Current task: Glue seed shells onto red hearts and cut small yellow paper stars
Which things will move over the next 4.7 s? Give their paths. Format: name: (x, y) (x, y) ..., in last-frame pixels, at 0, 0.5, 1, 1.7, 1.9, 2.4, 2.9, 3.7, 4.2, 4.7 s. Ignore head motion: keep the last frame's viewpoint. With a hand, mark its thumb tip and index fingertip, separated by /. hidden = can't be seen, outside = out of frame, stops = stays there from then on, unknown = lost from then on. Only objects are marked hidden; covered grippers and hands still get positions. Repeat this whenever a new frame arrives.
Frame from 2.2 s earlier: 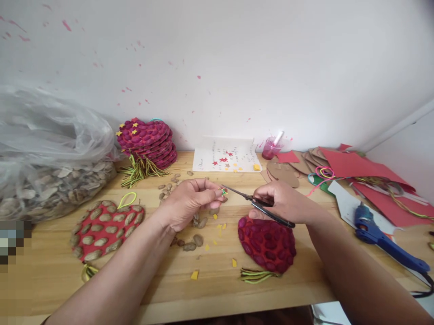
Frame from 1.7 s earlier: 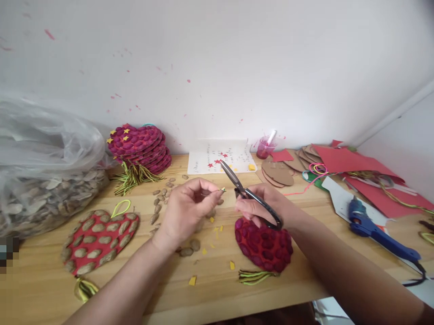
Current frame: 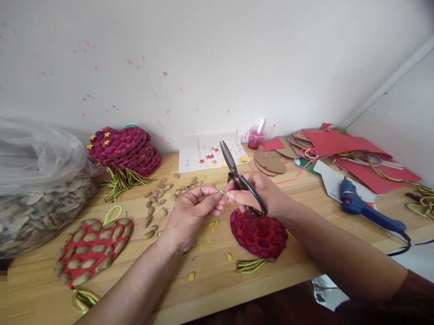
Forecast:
black scissors: (239, 181) (237, 182) (241, 177) (238, 179) (238, 179) (237, 181) (234, 196) (238, 200) stops
small yellow paper star: (223, 193) (221, 192) (225, 188) (221, 192) (221, 192) (221, 193) (196, 176) stops
left hand: (222, 194)/(220, 198) (224, 201)/(223, 194) (222, 194)/(221, 192) (220, 193)/(217, 198) (220, 193)/(217, 198) (222, 195)/(219, 198) (199, 178)/(195, 185) stops
right hand: (228, 197)/(227, 196) (229, 199)/(231, 194) (230, 193)/(232, 192) (228, 195)/(229, 197) (227, 195)/(229, 198) (225, 197)/(228, 197) (225, 210)/(246, 207) (228, 211)/(248, 207) stops

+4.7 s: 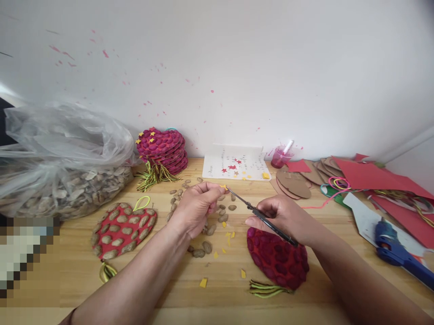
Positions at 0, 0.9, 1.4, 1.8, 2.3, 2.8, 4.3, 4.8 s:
black scissors: (260, 214) (260, 214) (262, 200) (264, 197) (262, 196) (257, 204) (252, 215) (252, 214)
small yellow paper star: (224, 187) (225, 188) (227, 188) (236, 197) (246, 208) (247, 220) (222, 181) (221, 182)
left hand: (229, 189)/(220, 194) (228, 188)/(221, 194) (230, 190)/(224, 195) (238, 208)/(240, 209) (238, 209)/(243, 206) (248, 214)/(244, 217) (223, 181)/(219, 186) (222, 182)/(219, 187)
right hand: (250, 224)/(271, 226) (249, 224)/(273, 224) (251, 211)/(267, 216) (251, 203)/(254, 216) (250, 210)/(256, 217) (249, 221)/(254, 222) (243, 223)/(260, 226) (240, 222)/(262, 226)

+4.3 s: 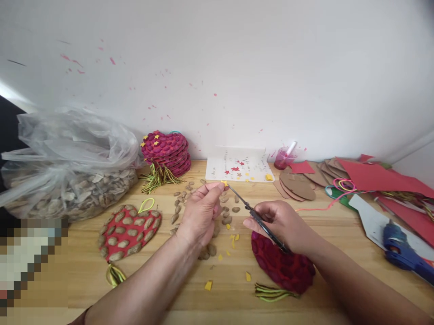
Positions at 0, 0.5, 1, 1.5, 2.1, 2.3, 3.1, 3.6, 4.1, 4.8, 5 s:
black scissors: (256, 217) (255, 216) (255, 216) (256, 217) (255, 217) (255, 217) (254, 216) (254, 216) (254, 216) (278, 181) (281, 180)
small yellow paper star: (225, 183) (224, 184) (225, 184) (224, 183) (224, 183) (224, 183) (224, 184) (224, 184) (224, 183) (236, 193) (251, 185)
left hand: (226, 183)/(222, 188) (226, 184)/(222, 189) (225, 185)/(223, 189) (225, 184)/(223, 189) (226, 185)/(224, 189) (226, 185)/(224, 190) (226, 185)/(223, 190) (226, 185)/(224, 190) (226, 185)/(223, 190) (240, 193)/(231, 196) (255, 187)/(244, 189)
right hand: (246, 225)/(264, 228) (244, 224)/(266, 228) (244, 224)/(266, 227) (245, 225)/(265, 227) (244, 225)/(264, 228) (243, 224)/(263, 228) (242, 224)/(263, 228) (241, 224)/(263, 228) (241, 223)/(263, 228) (269, 180)/(281, 194) (271, 178)/(279, 193)

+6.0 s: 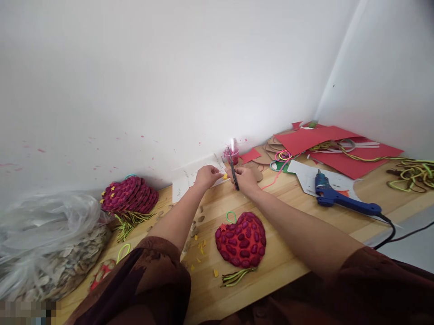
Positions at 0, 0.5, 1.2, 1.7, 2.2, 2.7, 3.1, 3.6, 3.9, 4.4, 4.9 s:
black scissors: (233, 172) (234, 171) (211, 189) (211, 190) (209, 192) (209, 191) (209, 191) (210, 193) (208, 195) stops
yellow paper square: (226, 176) (226, 175) (197, 200) (195, 201) (193, 204) (192, 204) (193, 204) (194, 205) (193, 207) (194, 208) (191, 210)
left hand: (222, 175)/(219, 174) (226, 179)/(223, 175) (200, 200)/(194, 198) (191, 212)/(194, 194) (193, 213)/(192, 194) (194, 205)/(189, 195) (190, 203)/(185, 197) (192, 206)/(187, 197) (196, 208)/(192, 199) (198, 208)/(197, 201) (199, 209)/(197, 201)
right hand: (225, 172)/(226, 172) (226, 165)/(228, 177) (200, 199)/(207, 202) (200, 201)/(209, 200) (198, 204)/(209, 204) (196, 204)/(209, 204) (198, 203)/(208, 203) (200, 206)/(209, 205) (200, 209)/(207, 206) (204, 212)/(205, 208) (204, 214)/(205, 210)

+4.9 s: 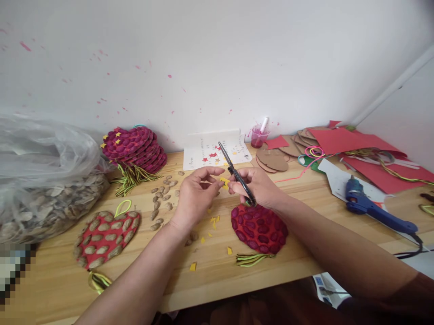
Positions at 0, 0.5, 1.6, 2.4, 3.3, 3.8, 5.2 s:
left hand: (225, 182)/(223, 174) (228, 183)/(224, 177) (227, 180)/(225, 179) (221, 173)/(224, 183) (227, 186)/(225, 178) (226, 190)/(224, 190) (226, 192)/(222, 191)
right hand: (229, 190)/(230, 185) (228, 189)/(230, 187) (228, 189)/(234, 187) (232, 191)/(233, 187) (228, 189)/(236, 193) (229, 191)/(237, 189) (228, 191)/(235, 188)

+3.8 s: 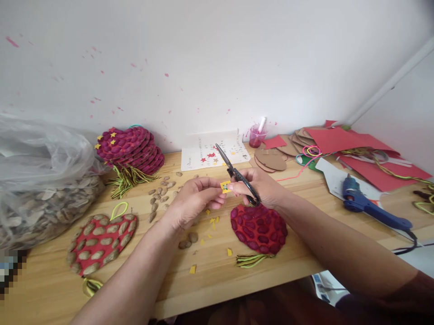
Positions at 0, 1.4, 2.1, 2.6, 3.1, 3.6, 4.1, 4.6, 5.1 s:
black scissors: (237, 174) (236, 175) (236, 175) (236, 177) (237, 176) (234, 180) (232, 187) (231, 190) (237, 181)
yellow paper square: (226, 187) (225, 189) (226, 189) (226, 190) (225, 187) (226, 194) (227, 200) (228, 205) (196, 159)
tiny green star template: (226, 188) (225, 190) hidden hidden (226, 187) (226, 194) (227, 201) (227, 205) (197, 160)
left hand: (225, 190)/(223, 190) (225, 193)/(222, 191) (228, 192)/(222, 192) (229, 191)/(223, 194) (231, 187)/(222, 191) (228, 190)/(224, 195) (226, 202)/(225, 204) (228, 206)/(226, 208) (196, 161)/(194, 166)
right hand: (228, 191)/(236, 190) (228, 192)/(234, 188) (228, 192)/(234, 189) (229, 193)/(234, 190) (228, 192)/(233, 188) (231, 199)/(235, 197) (232, 204)/(235, 201) (230, 206)/(237, 204) (225, 187)/(235, 195)

